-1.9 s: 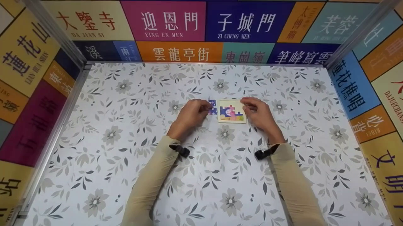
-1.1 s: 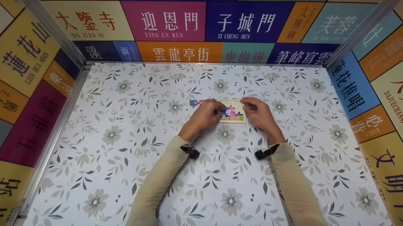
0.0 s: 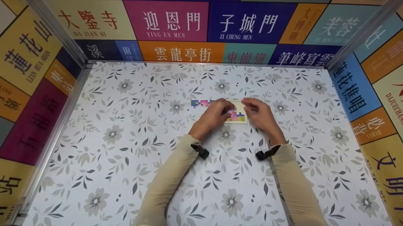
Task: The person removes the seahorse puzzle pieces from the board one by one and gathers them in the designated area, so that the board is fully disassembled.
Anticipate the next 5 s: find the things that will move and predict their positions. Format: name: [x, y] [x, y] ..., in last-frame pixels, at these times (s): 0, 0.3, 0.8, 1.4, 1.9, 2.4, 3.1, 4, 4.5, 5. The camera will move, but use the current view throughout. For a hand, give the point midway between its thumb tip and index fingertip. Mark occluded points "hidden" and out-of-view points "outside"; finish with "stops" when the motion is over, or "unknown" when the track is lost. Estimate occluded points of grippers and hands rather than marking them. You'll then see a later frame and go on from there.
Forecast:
pink seahorse body puzzle piece: [232, 112] [232, 111] [232, 111] [232, 111] [229, 109] [221, 106] [204, 107] stops
left hand: [236, 108] [236, 105] [236, 106] [236, 105] [232, 103] [223, 101] [206, 103] [208, 108] [212, 107] [231, 111]

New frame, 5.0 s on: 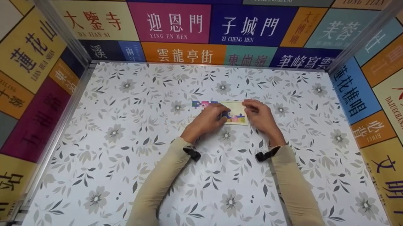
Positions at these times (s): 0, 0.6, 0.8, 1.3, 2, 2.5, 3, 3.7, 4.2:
dark blue puzzle edge piece: [225, 114] [226, 114] [226, 113] [226, 112] [225, 112] [225, 111] [214, 108] [195, 110] [195, 112]
left hand: [232, 112] [234, 113] [234, 111] [233, 109] [232, 109] [231, 108] [219, 105] [201, 108] [198, 109]

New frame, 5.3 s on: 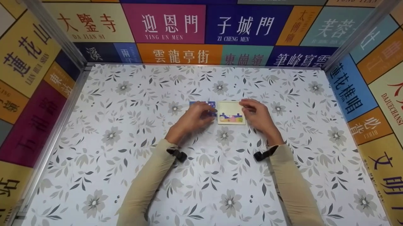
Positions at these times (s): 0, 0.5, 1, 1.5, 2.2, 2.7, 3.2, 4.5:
blue and yellow-green puzzle corner piece: [239, 119] [239, 119] [239, 119] [240, 119] [239, 118] [239, 118] [239, 117] [228, 111]
left hand: [218, 113] [239, 115] [241, 116] [242, 115] [241, 114] [242, 114] [242, 113] [232, 107]

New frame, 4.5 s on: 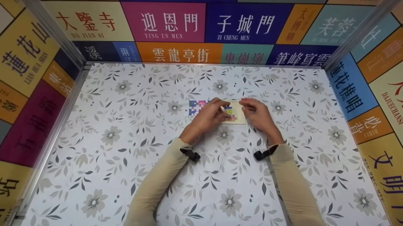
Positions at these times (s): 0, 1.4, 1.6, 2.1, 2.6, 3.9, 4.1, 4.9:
blue and yellow-green puzzle corner piece: [228, 110] [214, 120] [214, 120] hidden hidden hidden hidden hidden
pink seahorse tail puzzle piece: [231, 118] [231, 118] [231, 118] [231, 118] [232, 119] [232, 118] [233, 117] [217, 113]
left hand: [232, 106] [216, 119] [216, 119] [228, 116] [236, 114] [236, 115] [237, 113] [223, 109]

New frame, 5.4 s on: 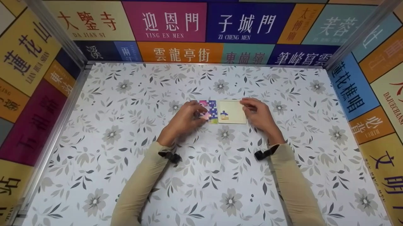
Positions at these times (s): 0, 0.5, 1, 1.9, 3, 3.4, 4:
left hand: [210, 114] [209, 118] [210, 119] [227, 114] [230, 112] stops

